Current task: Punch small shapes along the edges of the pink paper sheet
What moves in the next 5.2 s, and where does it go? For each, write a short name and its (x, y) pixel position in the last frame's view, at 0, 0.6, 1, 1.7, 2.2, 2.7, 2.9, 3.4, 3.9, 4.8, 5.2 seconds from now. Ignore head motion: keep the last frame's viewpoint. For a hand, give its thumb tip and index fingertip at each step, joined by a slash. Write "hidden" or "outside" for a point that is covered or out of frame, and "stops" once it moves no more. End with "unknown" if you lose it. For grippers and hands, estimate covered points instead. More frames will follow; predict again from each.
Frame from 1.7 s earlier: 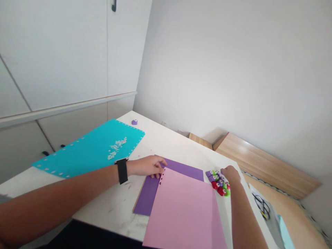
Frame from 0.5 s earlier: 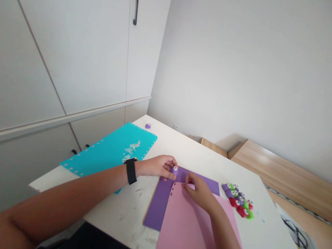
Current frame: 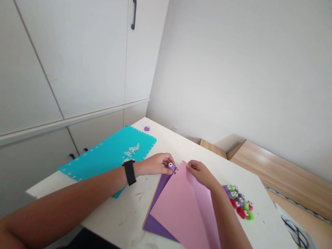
pink paper sheet: (186, 209) (184, 207) (185, 207) (185, 208) (187, 209) (187, 209) (187, 209) (189, 209) (190, 209) (191, 206) (192, 206)
purple craft punch: (172, 167) (172, 166) (173, 167) (174, 171) (175, 167) (175, 169) (175, 170) (175, 169) (174, 169) (176, 171) (176, 172)
left hand: (174, 174)/(175, 166) (174, 171)/(178, 165) (174, 173)/(176, 166) (177, 169)/(177, 169) (176, 169)/(177, 165) (177, 173)/(178, 167) (177, 174)/(179, 169) (177, 173)/(179, 169) (177, 173)/(179, 168) (179, 176)/(180, 171) (180, 177)/(181, 173)

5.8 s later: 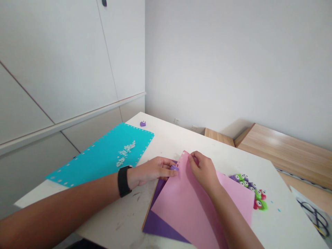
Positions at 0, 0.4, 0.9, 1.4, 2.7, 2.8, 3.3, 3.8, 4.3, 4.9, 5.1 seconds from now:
pink paper sheet: (198, 203) (199, 202) (200, 202) (195, 203) (190, 209) (183, 209) (193, 202) (192, 204) (187, 206) (186, 210) (188, 210)
purple craft punch: (174, 168) (174, 168) (174, 169) (171, 164) (155, 144) stops
purple craft punch: (233, 178) (233, 178) (233, 178) (233, 178) (233, 178) (233, 178) (233, 178) (234, 180) (186, 163) (172, 166) (172, 164)
left hand: (179, 174)/(180, 172) (179, 174)/(180, 173) (179, 175)/(181, 172) (175, 159)/(174, 163) (175, 177)/(171, 173) (175, 178)/(168, 177) (174, 178)/(172, 175) (171, 178)/(174, 170) (172, 179)/(178, 155) (176, 174)/(179, 166) (176, 171)/(179, 163)
right hand: (192, 157)/(190, 161) (191, 156)/(189, 161) (190, 157)/(188, 161) (191, 157)/(190, 162) (186, 159)/(184, 163) (191, 157)/(189, 159) (234, 175)/(239, 173) (235, 183)/(236, 177) (185, 163)/(186, 162) (185, 161)/(185, 155) (187, 163)/(187, 165)

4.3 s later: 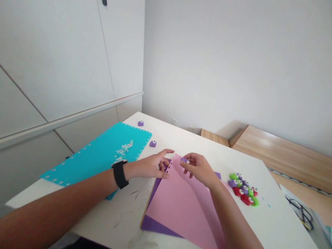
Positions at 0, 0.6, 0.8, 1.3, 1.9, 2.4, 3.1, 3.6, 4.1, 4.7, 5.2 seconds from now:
pink paper sheet: (184, 203) (183, 207) (185, 207) (190, 204) (190, 203) (192, 200) (194, 198) (198, 195) (197, 193) (195, 195) (195, 195)
purple craft punch: (184, 161) (170, 164) (171, 162) (170, 163) (170, 163) (170, 164) (171, 169) (172, 169) (172, 167) (171, 170) (167, 162)
left hand: (170, 178)/(175, 154) (174, 172)/(176, 165) (173, 169)/(176, 162) (170, 169)/(175, 162) (172, 164)/(175, 162) (173, 166)/(175, 163) (173, 172)/(175, 168) (174, 173)/(176, 168) (175, 172)/(178, 166) (177, 175)/(178, 171) (173, 162)/(173, 162)
right hand: (183, 161)/(183, 161) (182, 160)/(183, 154) (184, 162)/(184, 165) (188, 160)/(189, 165) (187, 158)/(187, 163) (190, 157)/(190, 162) (191, 155)/(190, 160) stops

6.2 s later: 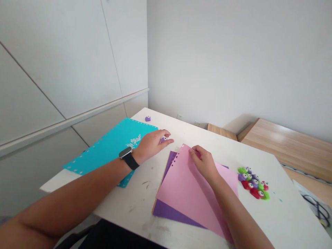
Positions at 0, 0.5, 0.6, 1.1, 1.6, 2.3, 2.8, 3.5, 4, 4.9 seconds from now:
pink paper sheet: (197, 190) (197, 186) (198, 186) (200, 186) (200, 188) (188, 197) (193, 196) (197, 199) stops
purple craft punch: (247, 176) (247, 176) (247, 176) (245, 177) (203, 165) (177, 156) (178, 150) (177, 151) (178, 157) (179, 156)
left hand: (174, 143)/(171, 138) (179, 172)/(179, 168) (180, 171)/(180, 166) (180, 167)/(183, 152) (180, 167)/(183, 151) (182, 164)/(183, 151) (178, 154)/(179, 149) (175, 154)/(177, 149) (175, 160)/(179, 154) (175, 160)/(179, 154)
right hand: (193, 150)/(192, 155) (218, 143)/(215, 142) (234, 146)/(230, 147) (248, 181)/(240, 174) (207, 168)/(205, 162) (183, 159)/(183, 155) (194, 153)/(192, 145) (199, 154)/(201, 158) stops

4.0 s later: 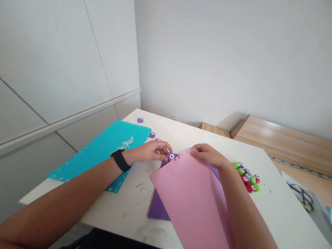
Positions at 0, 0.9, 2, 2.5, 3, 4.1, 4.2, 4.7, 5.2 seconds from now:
left hand: (169, 160)/(172, 154) (168, 160)/(172, 154) (169, 161)/(172, 154) (169, 164)/(173, 157) (169, 163)/(174, 158) (173, 163)/(177, 160) (174, 163)/(177, 160) (174, 164)/(179, 160) (175, 165)/(180, 160)
right hand: (191, 153)/(194, 157) (191, 153)/(193, 157) (191, 154)/(193, 158) (191, 153)/(192, 157) (192, 151)/(193, 155) (190, 149)/(190, 152) stops

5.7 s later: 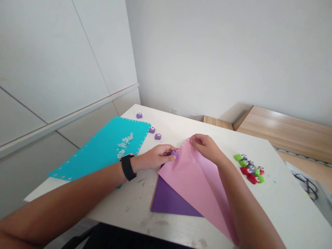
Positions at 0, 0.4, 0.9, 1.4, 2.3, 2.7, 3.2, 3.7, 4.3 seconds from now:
pink paper sheet: (201, 185) (202, 185) (201, 190) (198, 190) (198, 194) (194, 188) (195, 166) (198, 169) (192, 180)
purple craft punch: (175, 154) (176, 154) (167, 145) (163, 142) stops
red craft punch: (245, 171) (245, 171) (245, 171) (245, 171) (245, 171) (245, 171) (246, 170) (242, 162) (179, 153)
left hand: (177, 159)/(180, 154) (177, 158)/(181, 153) (169, 139)/(169, 143) (163, 138)/(162, 140) (162, 162)/(162, 155) (173, 158)/(170, 161) (171, 153)/(168, 154) (172, 158)/(170, 158) (173, 160)/(172, 157)
right hand: (191, 141)/(190, 145) (193, 141)/(191, 144) (194, 144)/(195, 148) (191, 147)/(191, 150) (192, 149)/(189, 150) (204, 144)/(201, 142) (246, 171)/(248, 170) (239, 164)/(240, 159) (181, 157)/(179, 152)

